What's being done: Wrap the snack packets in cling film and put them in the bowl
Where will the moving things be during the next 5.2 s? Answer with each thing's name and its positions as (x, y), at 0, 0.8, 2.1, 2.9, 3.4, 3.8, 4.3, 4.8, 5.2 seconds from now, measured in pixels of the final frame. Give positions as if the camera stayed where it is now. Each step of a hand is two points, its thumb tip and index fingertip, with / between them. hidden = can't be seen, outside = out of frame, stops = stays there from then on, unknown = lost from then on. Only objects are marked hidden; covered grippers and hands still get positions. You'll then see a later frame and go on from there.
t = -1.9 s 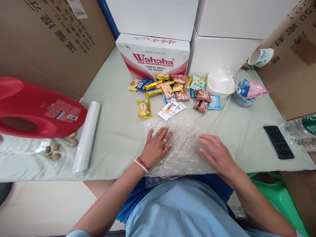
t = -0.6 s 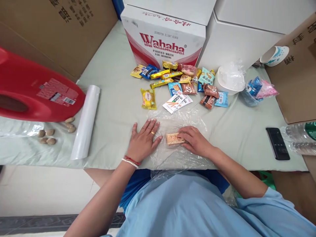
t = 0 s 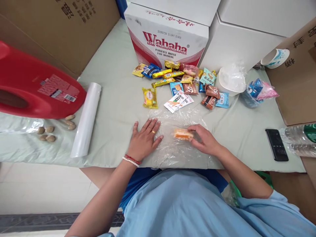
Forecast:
clear cling film sheet: (179, 145) (179, 145) (179, 145) (179, 147) (178, 139) (174, 134) (178, 131) (179, 135) (179, 136)
light blue snack packet: (176, 88) (176, 88) (178, 139) (181, 139) (181, 139) (181, 139) (182, 136) (176, 133) (178, 134)
left hand: (162, 136)/(162, 122) (164, 138)/(162, 122) (162, 158)/(160, 130) (151, 168)/(163, 155) (152, 146)/(152, 148) (133, 140)/(129, 133) (176, 140)/(179, 132) (172, 142)/(174, 146) (155, 126)/(151, 120)
right hand: (190, 138)/(187, 130) (180, 126)/(179, 121) (181, 147)/(174, 131) (196, 167)/(189, 142) (201, 139)/(199, 140) (195, 118)/(194, 118) (171, 117)/(171, 117) (176, 143)/(169, 139) (175, 145)/(165, 144)

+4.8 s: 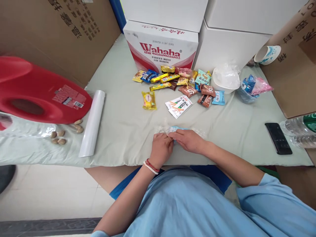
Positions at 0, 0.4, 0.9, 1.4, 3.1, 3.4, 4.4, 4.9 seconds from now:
clear cling film sheet: (177, 132) (177, 133) (184, 128) (180, 131) (281, 79) (251, 86) (259, 73) (264, 50)
tan snack packet: hidden hidden hidden hidden (285, 77) (252, 84) (260, 72) (265, 50)
light blue snack packet: (174, 130) (176, 132) (179, 127) (178, 129) (279, 79) hidden hidden hidden
blue bowl of wrapped snacks: (248, 93) (248, 93) (248, 93) (248, 93) (248, 93) (248, 93) (255, 69) (259, 58)
left hand: (171, 140)/(173, 144) (154, 125)/(151, 120) (173, 134)/(172, 135) (177, 132)/(179, 132) (169, 143)/(171, 136) (172, 143)/(176, 139) unknown
right hand: (174, 140)/(168, 137) (175, 142)/(164, 142) (175, 149)/(169, 147) (194, 129)/(193, 126) (300, 78)/(301, 70) (265, 82)/(260, 86) unknown

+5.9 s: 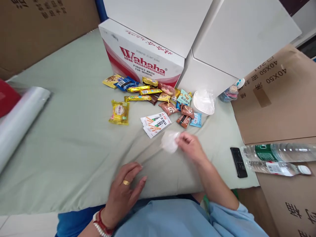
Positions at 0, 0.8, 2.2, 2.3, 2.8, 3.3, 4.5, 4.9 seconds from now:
clear cling film sheet: (170, 142) (135, 169) (148, 177) (147, 181) (155, 165) (154, 164) (164, 168) (153, 170)
left hand: (144, 174)/(145, 167) (128, 174)/(129, 178) (137, 171)/(137, 172) (136, 170)/(137, 171) (135, 178)/(130, 172) (149, 172)/(148, 176) (153, 165)/(154, 161) (117, 172)/(112, 177)
right hand: (177, 138)/(182, 142) (139, 187)/(145, 170) (159, 175)/(160, 161) (157, 181)/(155, 173) (174, 159)/(167, 162) (174, 161)/(169, 161) (175, 173)/(173, 173) (182, 173)/(182, 175)

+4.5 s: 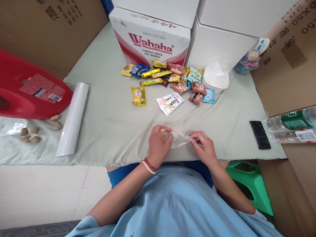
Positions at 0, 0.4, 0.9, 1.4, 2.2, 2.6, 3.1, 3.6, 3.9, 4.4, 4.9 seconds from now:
clear cling film sheet: (181, 136) (172, 140) (178, 148) (178, 145) (190, 134) (173, 143) (174, 139) (174, 139) (174, 135) (172, 137) (172, 137)
left hand: (172, 133)/(172, 130) (145, 138)/(142, 143) (167, 139)/(165, 137) (157, 134)/(151, 133) (168, 125)/(163, 128) (153, 132)/(149, 128) (164, 136)/(168, 131) (160, 135)/(161, 123) (161, 135)/(156, 120) (155, 131)/(155, 119) (155, 132)/(154, 119)
right hand: (191, 139)/(189, 140) (198, 142)/(198, 144) (191, 144)/(190, 136) (200, 127)/(201, 129) (212, 123)/(212, 123) (193, 116)/(195, 118) (183, 113)/(184, 119) (183, 111)/(187, 109) (191, 104)/(191, 106) (174, 87)/(171, 86) (164, 77)/(160, 75)

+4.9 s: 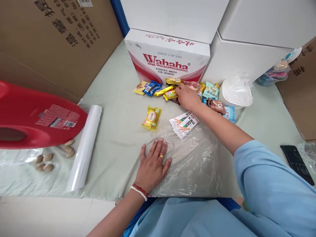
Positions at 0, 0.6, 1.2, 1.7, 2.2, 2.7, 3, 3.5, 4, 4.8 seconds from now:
bunch of yellow snack bars: (169, 93) (159, 94) (184, 141) (185, 156) (186, 156) (194, 158) (195, 156) (191, 159) (190, 159) (201, 169)
right hand: (178, 96)/(173, 93) (168, 94)/(164, 88) (191, 147)/(191, 140) (188, 158)/(184, 150) (184, 159)/(182, 146) (173, 161)/(177, 147) (177, 155)/(178, 143) (191, 159)/(189, 144) (193, 157)/(188, 147) (200, 182)/(196, 161)

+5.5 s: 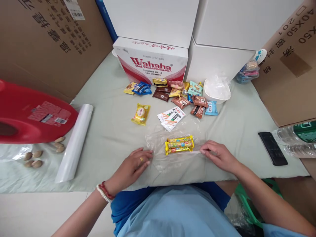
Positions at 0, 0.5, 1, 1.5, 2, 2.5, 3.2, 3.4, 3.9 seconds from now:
clear cling film sheet: (177, 149) (175, 144) (171, 139) (175, 137) (170, 141) (171, 143) (186, 147) (189, 147) (186, 146)
bunch of yellow snack bars: (179, 145) (179, 145) (179, 145) (177, 142) (174, 145) (171, 143) (182, 145) stops
left hand: (149, 162)/(151, 164) (157, 160)/(160, 159) (151, 155)/(153, 153) (169, 142)/(172, 137) (168, 143)/(169, 146) (149, 128)/(146, 127) (177, 145)/(181, 143) (178, 145)/(180, 143) (179, 144)/(180, 143)
right hand: (202, 151)/(201, 154) (190, 137)/(194, 140) (191, 132)/(193, 136) (177, 128)/(176, 122) (177, 143)/(173, 147) (178, 152)/(173, 154) (188, 141)/(184, 136) (195, 149)/(196, 138) (190, 153)/(188, 144)

